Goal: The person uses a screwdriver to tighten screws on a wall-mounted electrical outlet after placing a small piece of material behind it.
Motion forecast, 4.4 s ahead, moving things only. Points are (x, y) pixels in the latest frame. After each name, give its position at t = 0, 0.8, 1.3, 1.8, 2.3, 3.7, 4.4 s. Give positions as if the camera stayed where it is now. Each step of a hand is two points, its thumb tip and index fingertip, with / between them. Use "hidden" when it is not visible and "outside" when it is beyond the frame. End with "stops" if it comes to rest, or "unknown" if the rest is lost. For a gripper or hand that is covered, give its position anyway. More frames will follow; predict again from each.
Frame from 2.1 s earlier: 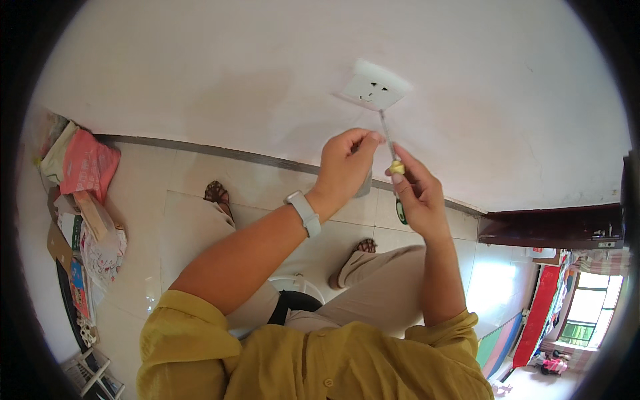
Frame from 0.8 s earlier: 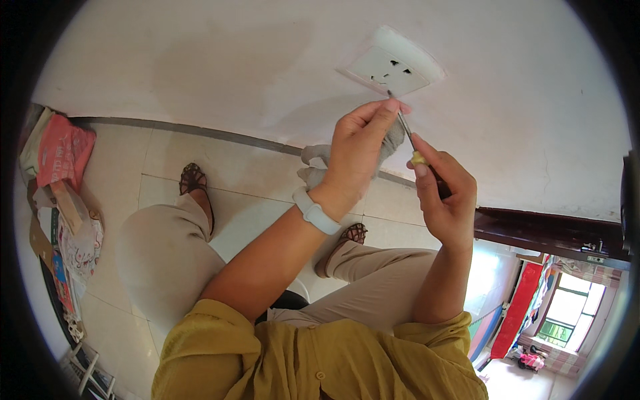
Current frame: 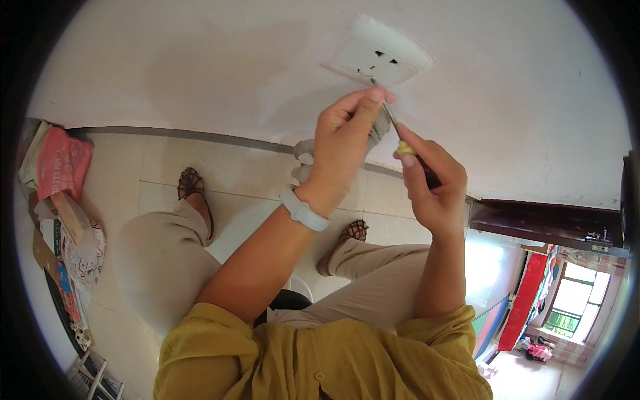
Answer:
green and yellow screwdriver: (404, 147) (404, 150) (411, 154) (407, 151) (407, 151) (378, 141) (360, 136)
gray work glove: (345, 143) (348, 144) (352, 148) (350, 141) (348, 146) (359, 123) (343, 121)
left hand: (377, 93)/(390, 104) (377, 93)/(391, 103) (390, 101)/(400, 111) (382, 93)/(393, 105) (380, 95)/(395, 107) (362, 85)/(374, 95) (360, 84)/(368, 96)
right hand: (408, 159)/(403, 130) (407, 161)/(403, 132) (410, 163)/(407, 135) (406, 161)/(405, 131) (408, 160)/(405, 130) (379, 150)/(378, 121) (357, 145)/(357, 112)

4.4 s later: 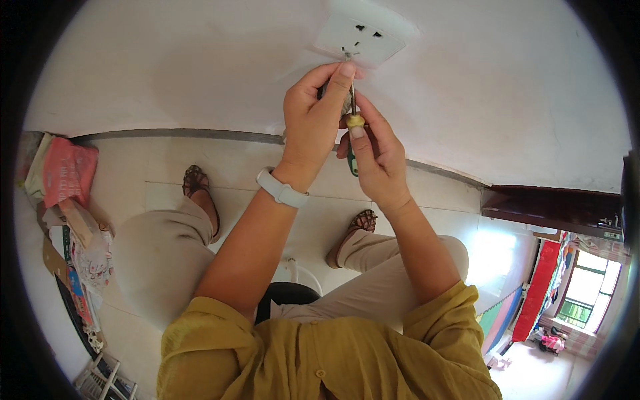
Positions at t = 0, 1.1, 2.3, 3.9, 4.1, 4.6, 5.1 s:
gray work glove: (335, 105) (282, 132) (280, 144) (281, 138) (282, 143) (282, 137) (286, 144)
left hand: (349, 66)/(360, 78) (352, 62)/(353, 80) (349, 67)/(349, 83) (354, 64)/(354, 87) stops
right hand: (353, 129)/(350, 96) (342, 114)/(342, 91) (339, 118)/(336, 96) (346, 118)/(345, 96) stops

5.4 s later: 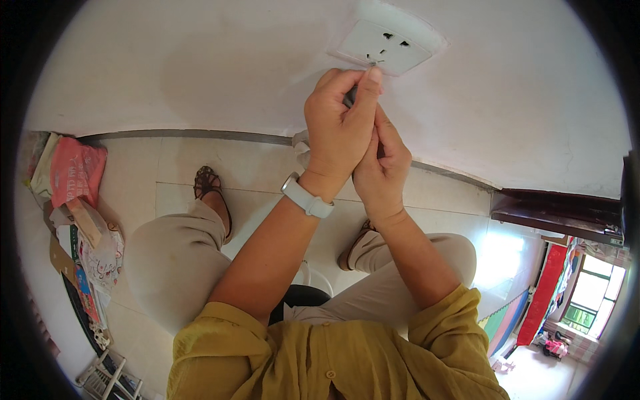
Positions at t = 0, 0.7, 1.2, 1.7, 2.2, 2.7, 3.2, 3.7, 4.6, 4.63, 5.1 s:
green and yellow screwdriver: (377, 130) (380, 128) (381, 129) (386, 130) (373, 126) (373, 124) (375, 122) (395, 140) (396, 141) (396, 141) (392, 131)
gray work glove: (302, 145) (304, 144) (305, 147) (308, 149) (298, 143) (299, 149) (304, 146) (310, 153) (320, 156) stops
left hand: (377, 75)/(373, 90) (377, 71)/(375, 86) (375, 73)/(376, 93) (381, 77)/(381, 94) (367, 71)/(368, 90) (366, 70)/(369, 90) (364, 71)/(374, 87) (368, 72)/(382, 93) (360, 67)/(385, 96) (360, 67)/(385, 97) (348, 65)/(373, 90)
right hand: (367, 122)/(366, 99) (370, 122)/(369, 99) (374, 124)/(373, 101) (377, 124)/(377, 102) (366, 120)/(366, 96) (368, 121)/(367, 96) (371, 122)/(369, 96) (393, 155)/(391, 111) (400, 153)/(394, 112) (401, 153)/(394, 112) (398, 141)/(385, 106)

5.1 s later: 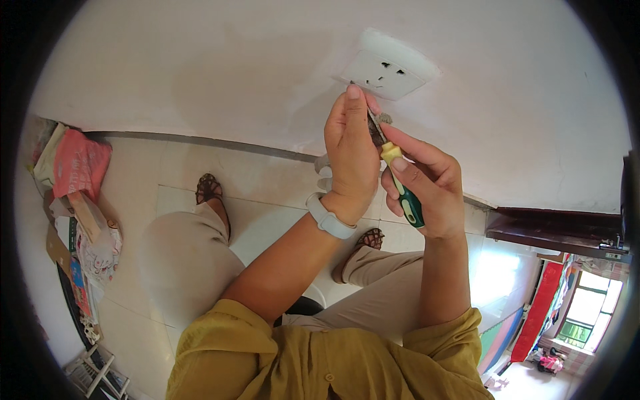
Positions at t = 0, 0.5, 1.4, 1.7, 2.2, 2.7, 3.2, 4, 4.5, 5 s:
gray work glove: (325, 171) (324, 170) (321, 161) (317, 161) (321, 163) (320, 168) (317, 160) stops
left hand: (353, 89)/(375, 113) (345, 87)/(373, 114) (352, 89)/(377, 115) (344, 86)/(370, 111) (361, 86)/(382, 114) (366, 93)/(383, 120) (370, 95)/(379, 121) (370, 96)/(381, 123) (373, 96)/(382, 122) (363, 92)/(376, 120)

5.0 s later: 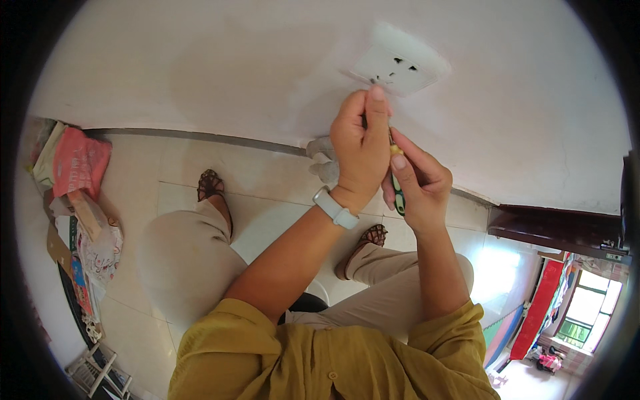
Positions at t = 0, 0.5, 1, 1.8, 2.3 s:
left hand: (371, 87)/(384, 115) (378, 88)/(385, 116) (379, 90)/(386, 117) (373, 88)/(380, 113) (387, 102)/(390, 126)

